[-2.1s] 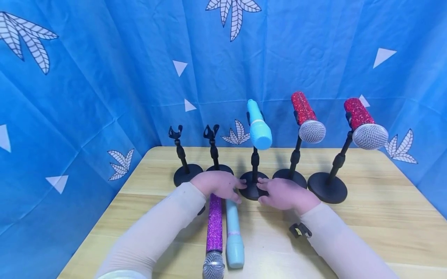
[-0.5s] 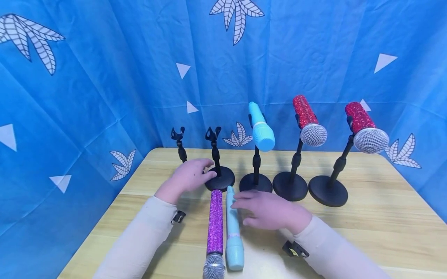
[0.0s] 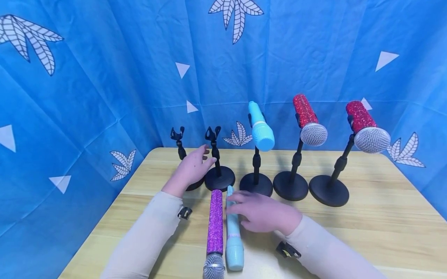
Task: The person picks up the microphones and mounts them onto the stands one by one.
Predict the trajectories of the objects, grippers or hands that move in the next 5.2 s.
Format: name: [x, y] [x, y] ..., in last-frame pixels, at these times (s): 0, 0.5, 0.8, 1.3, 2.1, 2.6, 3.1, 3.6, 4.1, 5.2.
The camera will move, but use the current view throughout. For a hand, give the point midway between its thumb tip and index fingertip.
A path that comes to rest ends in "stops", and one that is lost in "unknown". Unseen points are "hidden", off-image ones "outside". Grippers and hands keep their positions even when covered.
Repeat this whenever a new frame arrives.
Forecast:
pale blue microphone: [233, 230] [233, 233] [225, 235] [229, 237] [236, 211] [238, 179] [237, 162] [235, 160] [235, 162] [231, 168]
black microphone stand: [217, 157] [217, 159] [217, 159] [217, 163] [218, 168] [220, 176] [223, 185] [226, 189] [229, 193] [233, 199]
purple glitter microphone: [216, 234] [214, 235] [204, 235] [196, 234] stops
left hand: [209, 151] [213, 149] [213, 151] [214, 154] [214, 162] [218, 170] [222, 179] [224, 184] stops
right hand: [231, 218] [228, 223] [222, 227] [226, 234] [234, 206] [235, 178] [232, 157] [227, 151] [224, 154] [218, 164]

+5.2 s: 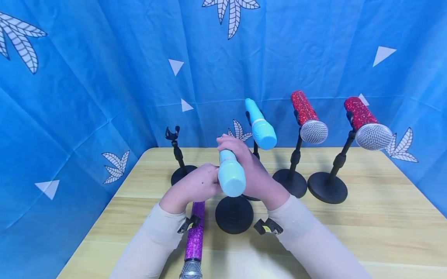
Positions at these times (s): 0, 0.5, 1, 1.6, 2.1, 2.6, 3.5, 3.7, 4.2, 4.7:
pale blue microphone: [230, 168] [230, 164] [228, 171] [230, 178] stops
right hand: [216, 165] [214, 165] [214, 166] [214, 168] [213, 168] [212, 171] [215, 171] [215, 171] [218, 171] [227, 171]

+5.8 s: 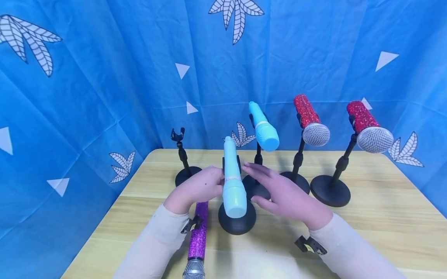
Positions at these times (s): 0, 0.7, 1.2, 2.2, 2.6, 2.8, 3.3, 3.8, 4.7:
right hand: [244, 184] [243, 217] [241, 222] [242, 221] [242, 221] [242, 223] [242, 222] [244, 222] [246, 221]

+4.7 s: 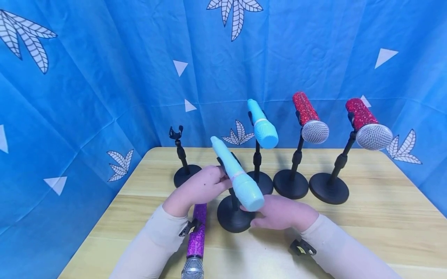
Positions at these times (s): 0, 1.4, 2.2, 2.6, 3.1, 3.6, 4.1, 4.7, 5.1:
pale blue microphone: [237, 174] [234, 174] [237, 174] [239, 173] [232, 175] [229, 174] [232, 174] [232, 174] [233, 162]
left hand: [230, 183] [226, 184] [233, 188] [233, 184] [228, 183] [229, 181] [224, 181] [223, 180] [226, 170]
right hand: [244, 218] [245, 220] [243, 215] [244, 216] [244, 217] [241, 208] [228, 188] [228, 186] [229, 192]

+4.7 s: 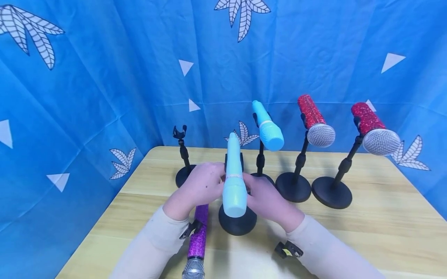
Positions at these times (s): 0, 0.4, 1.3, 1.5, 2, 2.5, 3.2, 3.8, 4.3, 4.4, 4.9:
pale blue microphone: [235, 175] [237, 164] [235, 158] stops
left hand: [226, 181] [229, 172] [226, 164] [227, 165] [226, 167] [226, 169] [227, 170] [228, 168] stops

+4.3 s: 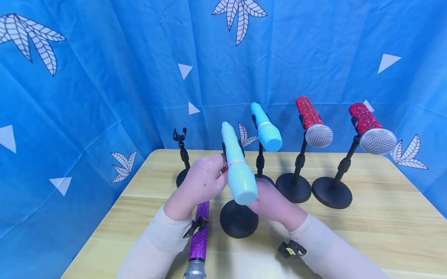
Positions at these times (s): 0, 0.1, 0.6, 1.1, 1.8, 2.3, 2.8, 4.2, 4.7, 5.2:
pale blue microphone: [237, 163] [237, 160] [238, 161] [238, 161] [238, 161] [238, 161] [238, 161] [237, 161] [236, 161] [229, 156]
left hand: [228, 168] [228, 167] [228, 168] [228, 168] [227, 169] [226, 170] [228, 170] [226, 191] [227, 233] [222, 234]
right hand: [235, 192] [233, 191] [233, 193] [232, 192] [230, 190] [231, 191] [229, 191] [244, 204] [247, 228] [243, 228]

